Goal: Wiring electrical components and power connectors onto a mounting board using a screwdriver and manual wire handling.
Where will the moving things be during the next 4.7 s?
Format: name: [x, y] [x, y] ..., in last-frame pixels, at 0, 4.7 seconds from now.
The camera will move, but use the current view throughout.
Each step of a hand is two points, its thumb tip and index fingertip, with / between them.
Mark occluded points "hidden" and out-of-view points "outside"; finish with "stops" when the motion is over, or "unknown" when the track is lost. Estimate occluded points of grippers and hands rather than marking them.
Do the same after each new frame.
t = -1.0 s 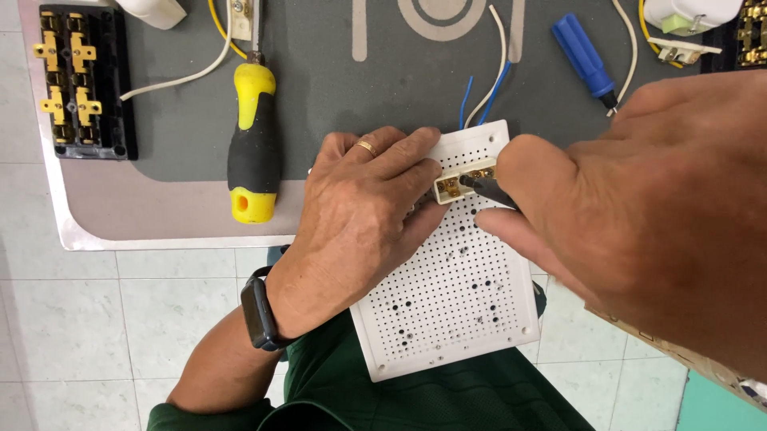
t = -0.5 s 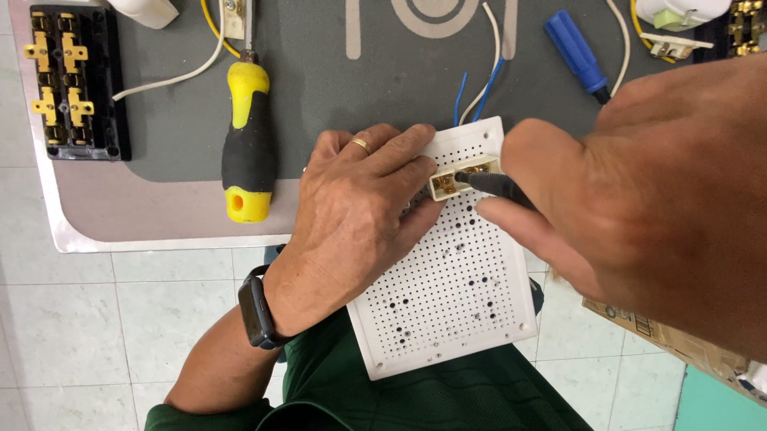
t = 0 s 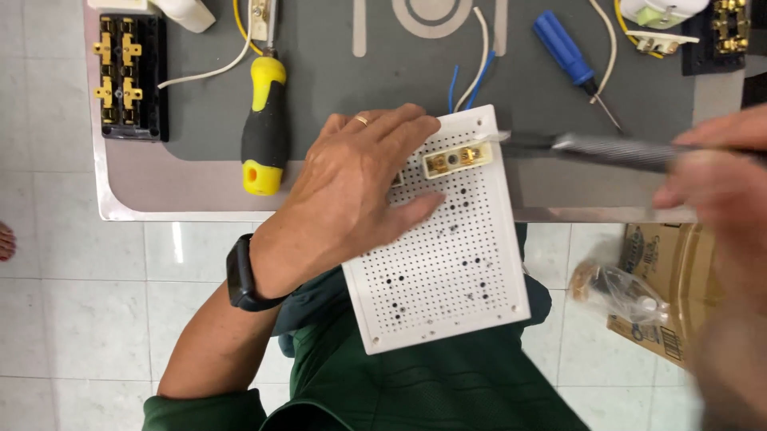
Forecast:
white perforated mounting board: [425, 233] [401, 294]
left hand: [433, 188]/[433, 125] [432, 320]/[416, 295]
right hand: [734, 140]/[707, 209] [729, 222]/[709, 219]

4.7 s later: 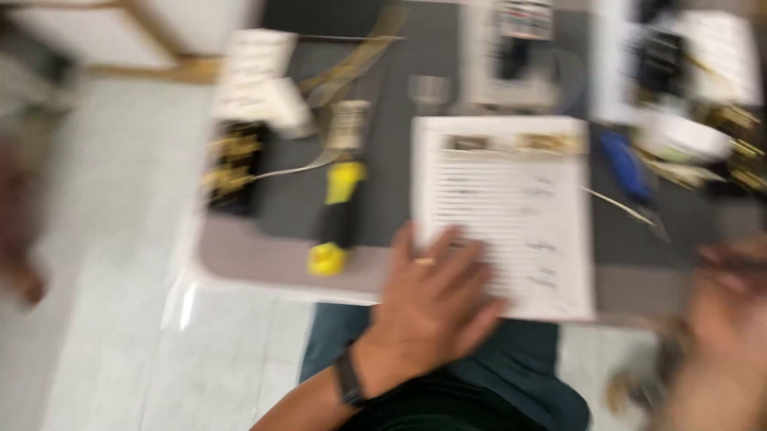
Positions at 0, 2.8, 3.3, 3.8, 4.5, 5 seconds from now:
slim black screwdriver with blue cap: hidden [642, 244] [618, 211] [596, 174] [569, 153] [552, 177]
white switch with yellow and white wires: [285, 108] hidden [554, 252] [476, 156] [462, 102] [484, 113]
right hand: outside [522, 258]/[594, 125] [524, 197]/[523, 209] [510, 180]/[519, 180] [500, 163]/[505, 170] [506, 184]/[512, 196]

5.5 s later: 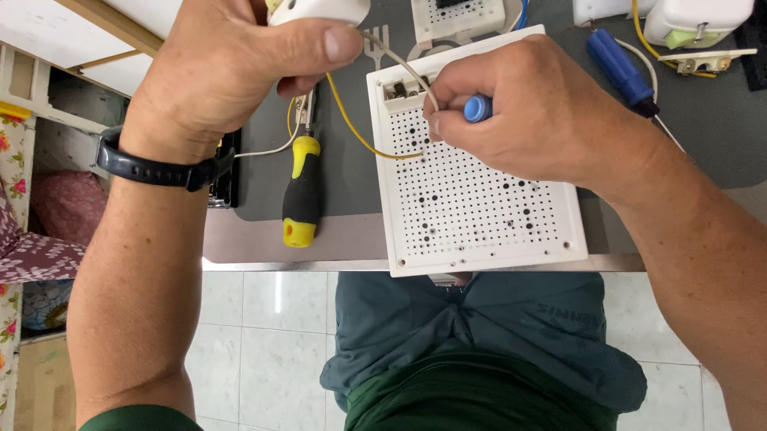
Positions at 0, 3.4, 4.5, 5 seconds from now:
slim black screwdriver with blue cap: [477, 109] [548, 331] [542, 373] [519, 341]
white switch with yellow and white wires: [319, 10] [357, 65] hidden [387, 61]
left hand: [358, 37]/[297, 52] [386, 101]/[398, 35] unknown
right hand: [435, 117]/[444, 131] [502, 312]/[481, 307] [601, 289]/[542, 251] [550, 244]/[533, 274]

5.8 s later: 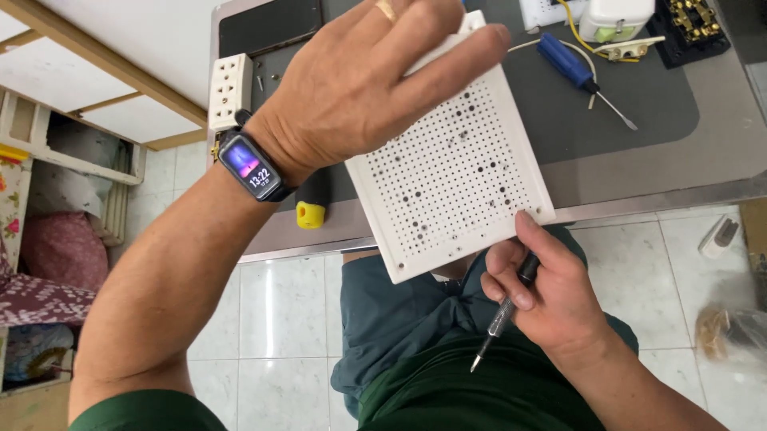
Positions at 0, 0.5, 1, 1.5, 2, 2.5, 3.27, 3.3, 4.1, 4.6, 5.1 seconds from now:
white perforated mounting board: [446, 150] [451, 158] [437, 153] [396, 130] [402, 124] [412, 127] [382, 148] [380, 148] [356, 178] [384, 183] [385, 163]
slim black screwdriver with blue cap: [512, 302] [490, 306] [487, 304] [473, 280] [473, 282] [469, 293] [425, 318] [424, 319] [446, 307] [371, 301] [363, 282]
white switch with yellow and white wires: [437, 54] [440, 97] [310, 131] [257, 121] hidden hidden [298, 112] [295, 110] [275, 119] [332, 112] [365, 85]
left hand: [457, 48]/[491, 38] [464, 108]/[481, 38] [320, 149]/[363, 86] [290, 161]/[313, 130] [298, 147]/[298, 114] [330, 127]/[386, 80] [288, 136]/[304, 94] [285, 135]/[299, 92] [304, 136]/[277, 96] [350, 142]/[336, 80] [373, 124]/[356, 51]
right hand: [522, 220]/[513, 265] [499, 225]/[481, 277] [499, 222]/[475, 272] [479, 197]/[469, 255] [482, 199]/[490, 255] [475, 206]/[464, 260] [445, 228]/[407, 266] [444, 230]/[402, 268] [431, 250]/[415, 295] [321, 304]/[343, 330] [314, 286]/[342, 309]

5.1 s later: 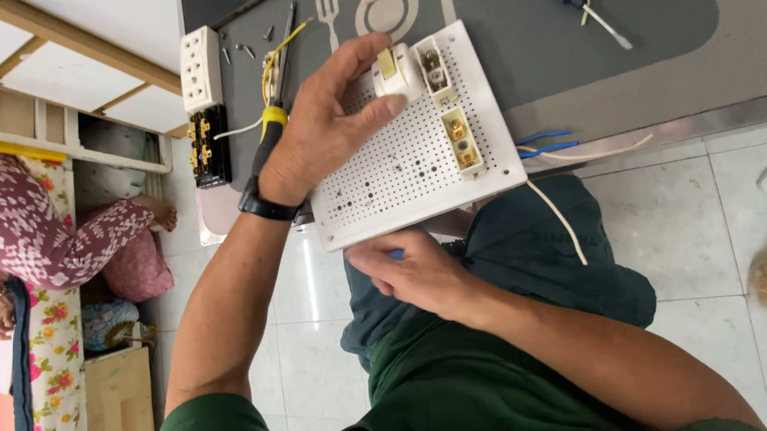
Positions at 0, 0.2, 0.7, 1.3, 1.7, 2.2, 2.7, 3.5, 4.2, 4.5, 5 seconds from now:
white perforated mounting board: [413, 141] [411, 140] [411, 139] [400, 143] [396, 140] [392, 146] [391, 147] [386, 149] [388, 149] [393, 150] [395, 151]
slim black screwdriver with blue cap: [394, 255] [465, 241] [519, 271] [540, 322] [679, 223] [508, 117] [415, 59] [434, 30] [495, 48] [509, 50] [523, 63]
white switch with yellow and white wires: [394, 69] [399, 83] [404, 88] [401, 97] [396, 95] [394, 92] [393, 95] [388, 100] [380, 99] stops
left hand: [401, 105]/[387, 41] [404, 118]/[398, 57] [412, 119]/[401, 62] [406, 117]/[399, 80] [403, 116]/[394, 74] [404, 116]/[386, 63] [403, 118]/[386, 69] [394, 119]/[381, 66] [387, 109]/[392, 83] [381, 111]/[390, 74] [384, 119]/[397, 81]
right hand: [349, 252]/[374, 278] [419, 236]/[414, 241] [484, 265]/[462, 235] [535, 311]/[518, 279] [670, 185]/[701, 149] unknown

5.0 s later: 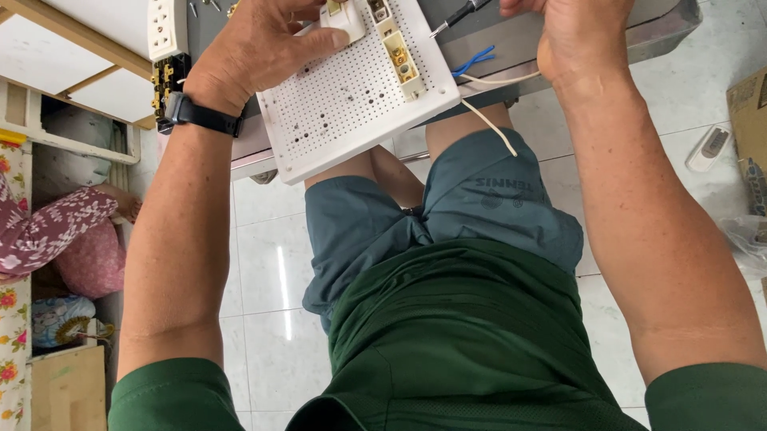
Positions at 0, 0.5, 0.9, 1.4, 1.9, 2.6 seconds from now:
slim black screwdriver with blue cap: [467, 8] outside outside outside [548, 11] outside
white switch with yellow and white wires: [342, 17] [354, 28] [361, 30] [353, 27] [356, 31] [358, 30]
left hand: [342, 39]/[354, 5] [359, 52]/[357, 12] [367, 48]/outside [366, 56]/outside [366, 57]/outside [365, 56]/outside

